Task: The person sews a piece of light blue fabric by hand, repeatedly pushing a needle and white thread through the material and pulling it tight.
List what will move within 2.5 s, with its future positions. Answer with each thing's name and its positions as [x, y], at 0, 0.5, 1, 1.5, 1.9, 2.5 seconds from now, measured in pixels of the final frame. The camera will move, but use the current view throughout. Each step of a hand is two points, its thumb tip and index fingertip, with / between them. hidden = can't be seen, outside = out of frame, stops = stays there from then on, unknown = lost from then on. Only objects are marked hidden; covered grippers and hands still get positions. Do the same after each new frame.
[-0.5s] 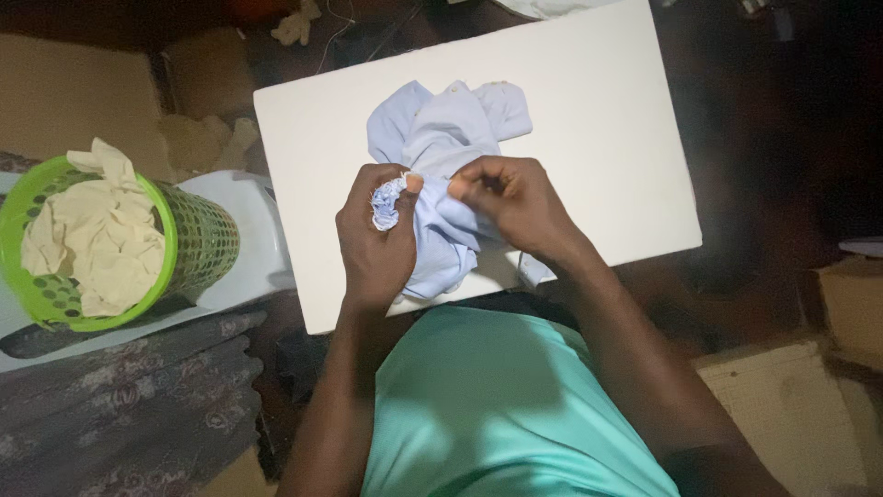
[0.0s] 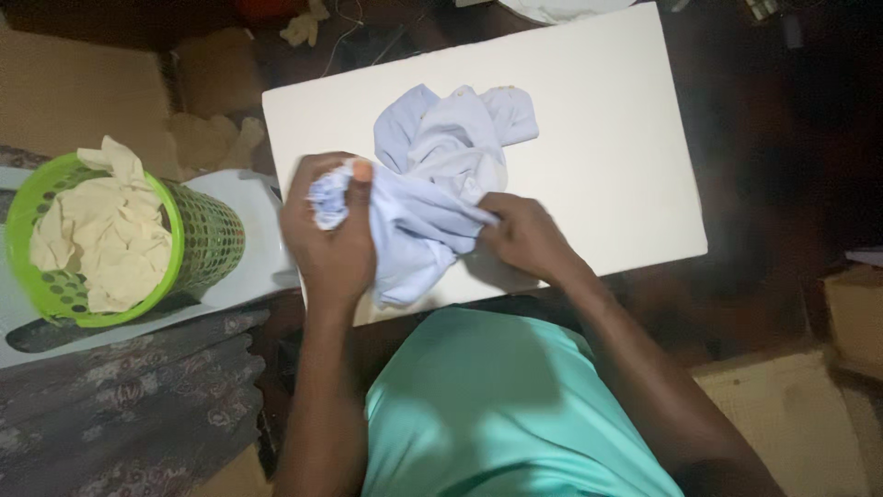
left hand: [367, 168]/[357, 173] [379, 175]/[369, 173] [392, 179]/[404, 189] [433, 188]/[421, 177] [430, 186]/[419, 177] [424, 186]/[412, 180]
right hand: [485, 228]/[479, 214] [498, 227]/[502, 162] [453, 195]/[459, 190] [458, 199]/[456, 185] [472, 187]/[462, 202] [464, 208]/[465, 205]

